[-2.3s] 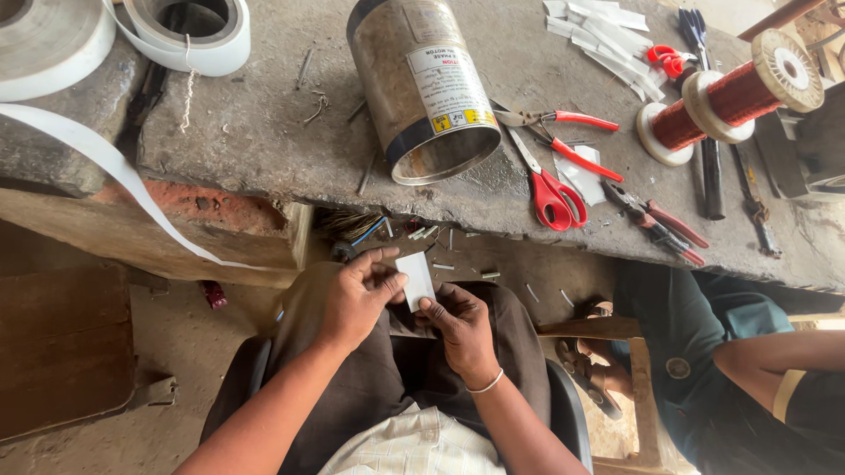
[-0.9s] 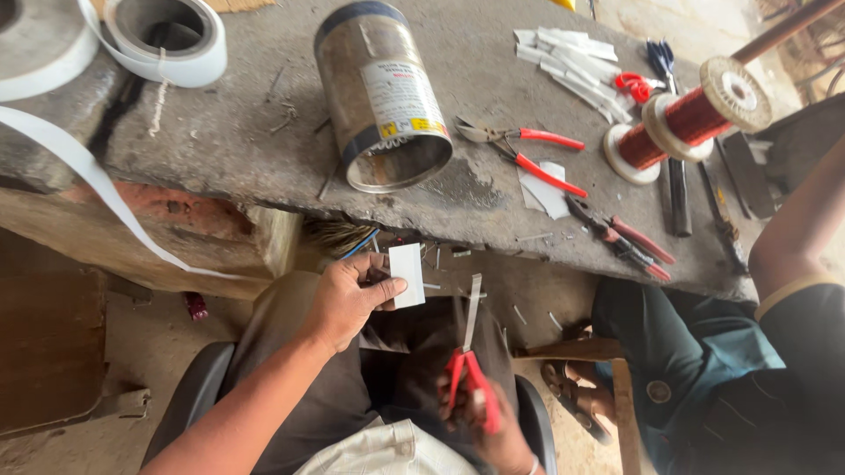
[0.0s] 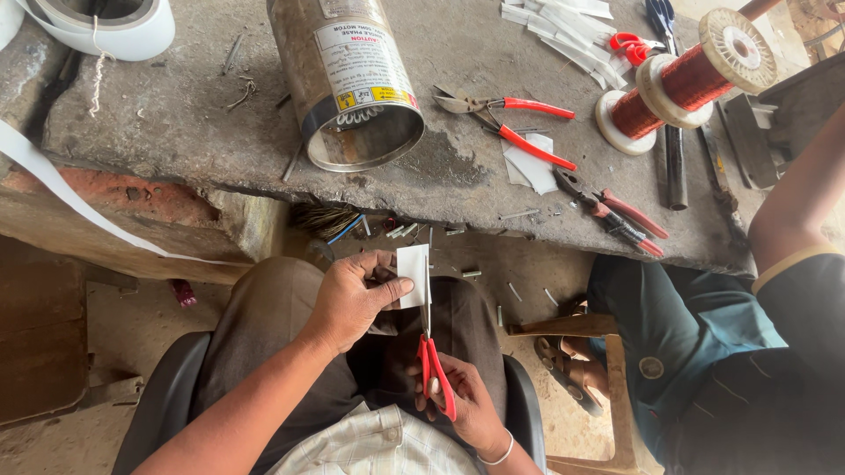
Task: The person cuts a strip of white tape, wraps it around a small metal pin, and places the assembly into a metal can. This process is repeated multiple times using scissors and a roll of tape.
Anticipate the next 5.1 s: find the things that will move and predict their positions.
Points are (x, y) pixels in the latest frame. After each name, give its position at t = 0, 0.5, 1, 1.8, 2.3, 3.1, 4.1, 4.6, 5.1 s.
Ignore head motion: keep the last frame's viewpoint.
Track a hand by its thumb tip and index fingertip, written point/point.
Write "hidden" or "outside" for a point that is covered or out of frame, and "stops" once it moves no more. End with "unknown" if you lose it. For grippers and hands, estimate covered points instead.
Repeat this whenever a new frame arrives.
red-handled scissors: (429, 350) (430, 350) (436, 342) (470, 315) (482, 177) stops
white tape strip: (412, 276) (415, 275) (423, 291) (385, 303) (361, 301) (415, 319) (372, 355) stops
white tape strip: (412, 276) (415, 275) (425, 290) (388, 303) (370, 301) (231, 132) stops
left hand: (409, 283)/(407, 270) (411, 282)/(412, 268) (421, 301)/(421, 278) (383, 313)/(389, 289) (355, 310)/(361, 289) (222, 142)/(201, 87) (370, 331)/(370, 319) stops
right hand: (428, 383)/(413, 366) (422, 380)/(412, 375) (431, 375)/(415, 364) (471, 347)/(471, 321) (501, 196)/(506, 182) (414, 320)/(419, 289) (381, 331)/(381, 327) stops

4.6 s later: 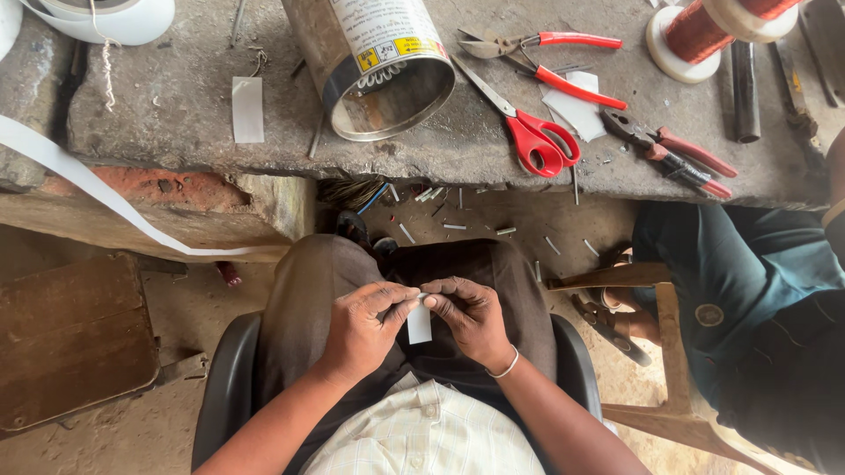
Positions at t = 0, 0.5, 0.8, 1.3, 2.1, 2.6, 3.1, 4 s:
white tape strip: (419, 319) (418, 320) (416, 321) (413, 318) (413, 316) (412, 320) (413, 322) (406, 303)

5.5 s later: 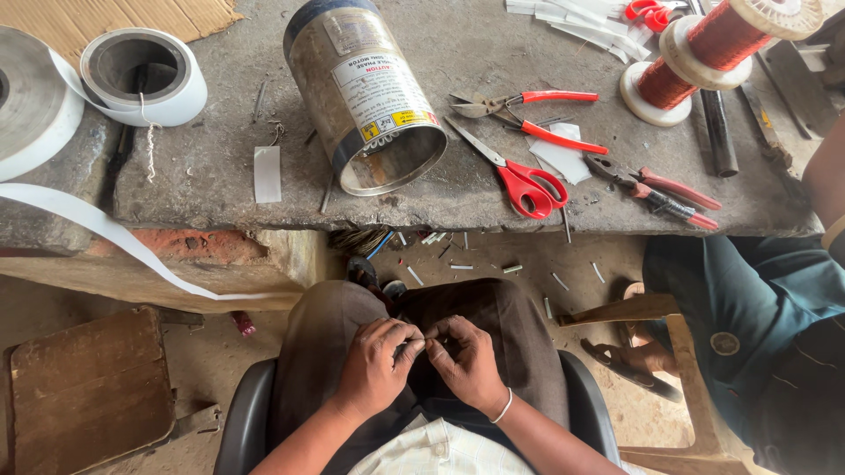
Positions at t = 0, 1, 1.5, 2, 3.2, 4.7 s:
white tape strip: (422, 342) (424, 339) (426, 345) (420, 340) (413, 362) (417, 342)
left hand: (422, 340)/(415, 336) (409, 334)/(405, 332) (418, 345)/(415, 339) (419, 343)/(412, 336) (416, 342)/(409, 339) (398, 341)/(394, 329)

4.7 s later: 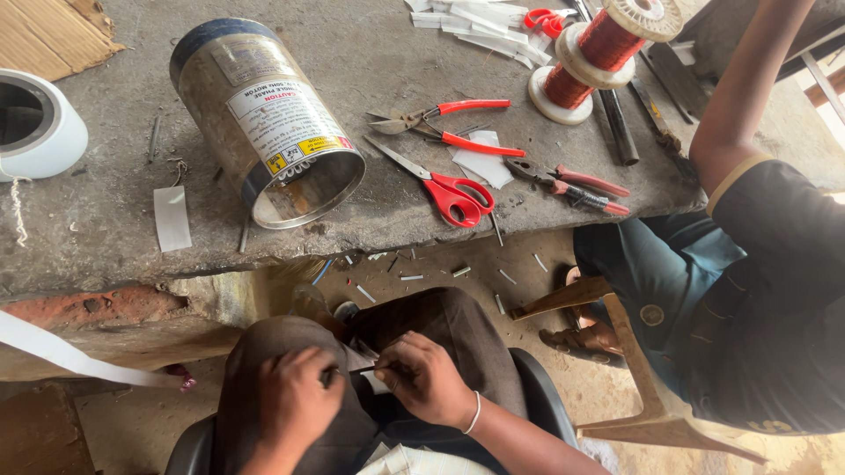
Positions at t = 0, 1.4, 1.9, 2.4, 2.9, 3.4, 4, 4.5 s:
white tape strip: (367, 369) (366, 382) (368, 376) (370, 380) (361, 350) (364, 347) (362, 359) (365, 359)
left hand: (348, 372)/(342, 359) (367, 366)/(358, 365) (364, 374)/(361, 366) (346, 356)/(347, 354) (348, 357)/(346, 340) (347, 354)/(346, 353) (365, 367)/(362, 348) (361, 354)/(360, 348)
right hand: (380, 377)/(384, 368) (381, 364)/(382, 356) (375, 378)/(378, 366) (381, 378)/(382, 370) (385, 357)/(381, 333) (385, 350)/(391, 330) (373, 379)/(376, 362) (377, 385)/(367, 371)

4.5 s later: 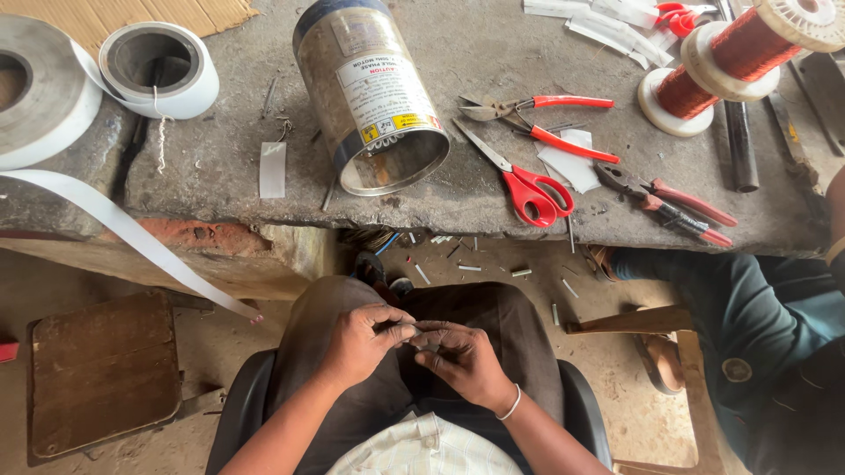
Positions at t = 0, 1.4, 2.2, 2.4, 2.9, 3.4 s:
metal can with blue rims: (371, 95) (415, 86) (380, 121) stops
white tape strip: (413, 332) (430, 299) (425, 253) (405, 192) hidden hidden
left hand: (410, 327)/(410, 322) outside/(369, 13) outside (440, 22)/(409, 30) (419, 19)/(400, 28) (412, 23)/(395, 31)
right hand: (419, 360)/(413, 344) (439, 325)/(433, 310) (437, 289)/(434, 266) (416, 237)/(410, 208) (394, 185)/(387, 169) (381, 172)/(387, 156)

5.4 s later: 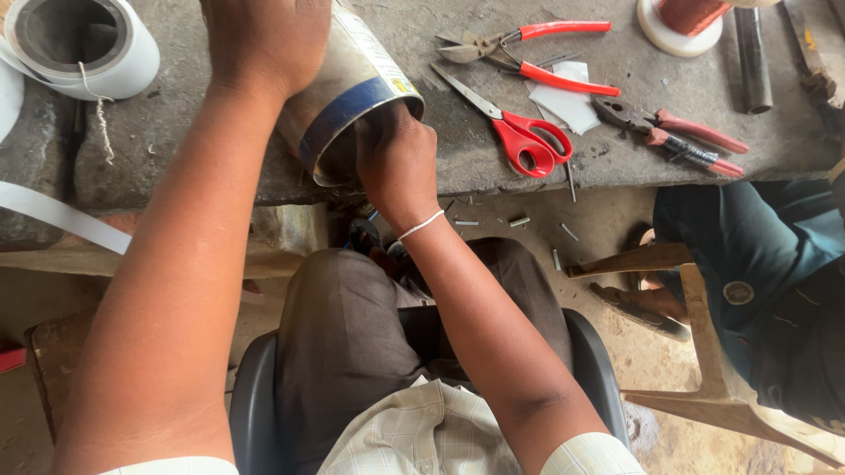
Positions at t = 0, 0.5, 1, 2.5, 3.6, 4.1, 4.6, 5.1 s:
metal can with blue rims: hidden hidden (318, 74) (355, 41) (348, 45) stops
white tape strip: (207, 132) (207, 132) (207, 132) (265, 164) (362, 104) (334, 234) (349, 284) (394, 285)
wider white tape piece: (564, 96) (564, 96) (564, 96) (564, 96) (564, 96) (564, 96) (586, 81) (598, 110)
right hand: (364, 122)/(373, 112) (366, 128)/(374, 116) (400, 204)/(414, 205) (473, 50)/(459, 28) (448, 34)/(434, 9) (555, 110)/(575, 65) (610, 72)/(613, 46) (604, 121)/(594, 117)

